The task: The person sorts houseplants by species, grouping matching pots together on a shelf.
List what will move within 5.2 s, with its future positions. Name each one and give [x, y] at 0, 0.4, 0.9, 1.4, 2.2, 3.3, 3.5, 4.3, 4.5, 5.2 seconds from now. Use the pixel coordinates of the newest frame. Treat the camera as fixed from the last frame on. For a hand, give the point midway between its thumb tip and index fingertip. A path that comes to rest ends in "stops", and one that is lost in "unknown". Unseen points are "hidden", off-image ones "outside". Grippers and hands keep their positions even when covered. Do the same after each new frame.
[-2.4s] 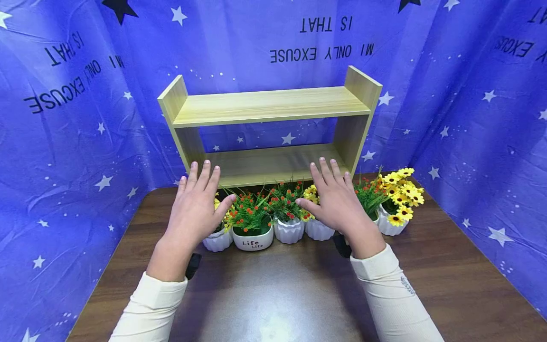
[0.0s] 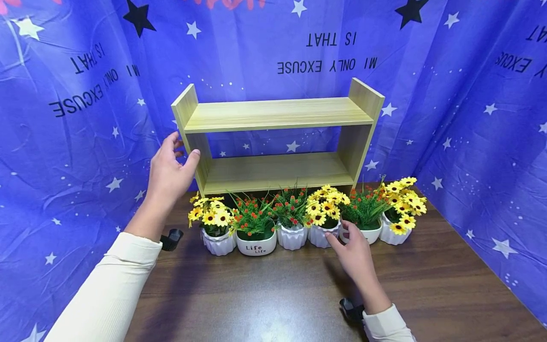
yellow daisies in white ribbed pot: [324, 221] [324, 221] [324, 221] [324, 219] [323, 220] [325, 221] [326, 222] [332, 214] [336, 208] [340, 176]
left hand: [186, 139] [188, 135] [191, 132] [190, 128] [188, 135] stops
right hand: [336, 228] [335, 231] [333, 227] [332, 228] [327, 229] [328, 228] [329, 229] [342, 221] [346, 216] [350, 183]

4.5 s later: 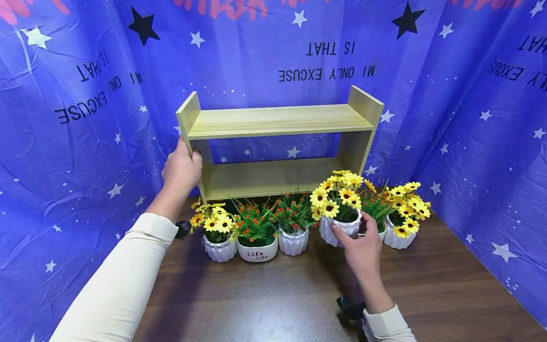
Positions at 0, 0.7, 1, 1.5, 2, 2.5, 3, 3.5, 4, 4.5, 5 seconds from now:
yellow daisies in white ribbed pot: [339, 212] [344, 180] [354, 157] [365, 114] [355, 96] [350, 86] [341, 82] [335, 79] stops
right hand: [347, 220] [352, 187] [362, 165] [372, 127] [361, 109] [357, 98] [349, 95] [343, 89] [339, 88] [346, 85] [360, 111]

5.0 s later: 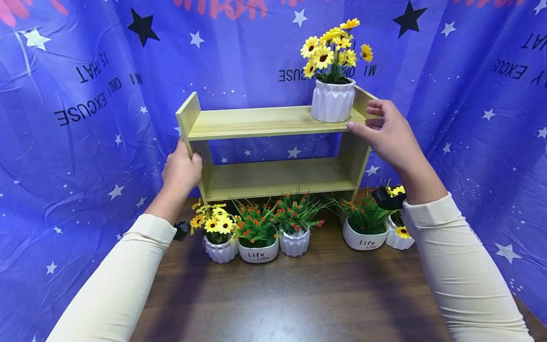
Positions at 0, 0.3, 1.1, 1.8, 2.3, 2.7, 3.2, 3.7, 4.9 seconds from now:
yellow daisies in white ribbed pot: [400, 224] [400, 224] [400, 224] [400, 224] [400, 224] [400, 224] [420, 221] [420, 222] [422, 153]
right hand: [360, 110] [377, 131] [432, 192] [442, 224] [425, 232] [418, 229] [409, 233] [409, 231] [417, 165]

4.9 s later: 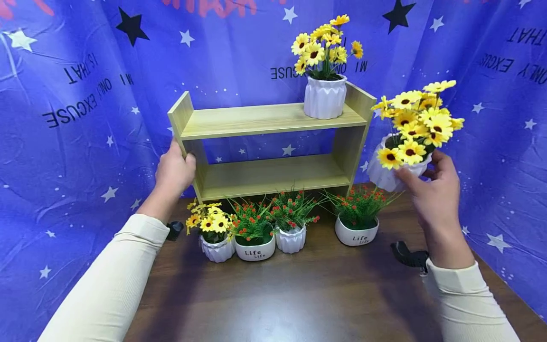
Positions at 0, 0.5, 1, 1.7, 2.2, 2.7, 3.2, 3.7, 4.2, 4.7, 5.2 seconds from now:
yellow daisies in white ribbed pot: [406, 144] [322, 87] [286, 90] [276, 83] [271, 79] stops
right hand: [408, 160] [329, 100] [294, 102] [285, 91] [279, 87] [280, 84] [282, 86] [286, 87] [285, 155] [256, 227] [224, 261]

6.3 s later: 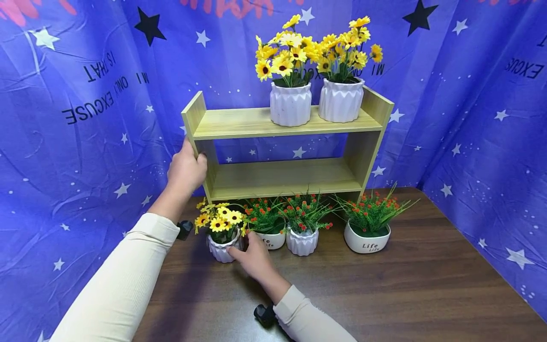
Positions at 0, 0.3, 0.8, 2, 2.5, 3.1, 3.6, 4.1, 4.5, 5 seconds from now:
yellow daisies in white ribbed pot: [223, 236] [223, 235] [222, 235] [222, 235] [225, 237] [229, 230] [240, 216] [250, 190] [256, 161] [252, 117]
right hand: [234, 245] [231, 242] [233, 238] [226, 240] [228, 242] [234, 234] [245, 222] [256, 198] [264, 170] [259, 130]

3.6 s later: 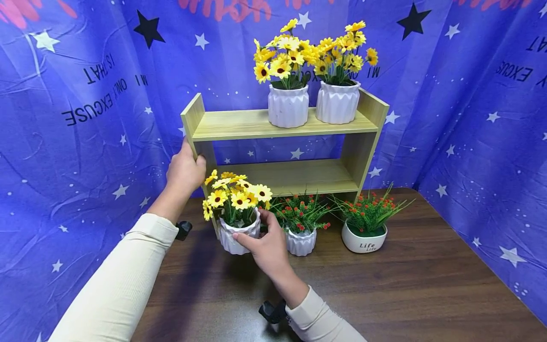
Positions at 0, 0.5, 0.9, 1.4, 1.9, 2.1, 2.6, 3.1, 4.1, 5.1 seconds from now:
yellow daisies in white ribbed pot: [238, 217] [249, 190] [255, 162] [251, 119] [240, 103] [236, 101] [232, 94] [229, 89] stops
right hand: [244, 223] [254, 198] [262, 170] [257, 131] [246, 112] [243, 110] [239, 103] [237, 97] [265, 125] [324, 208]

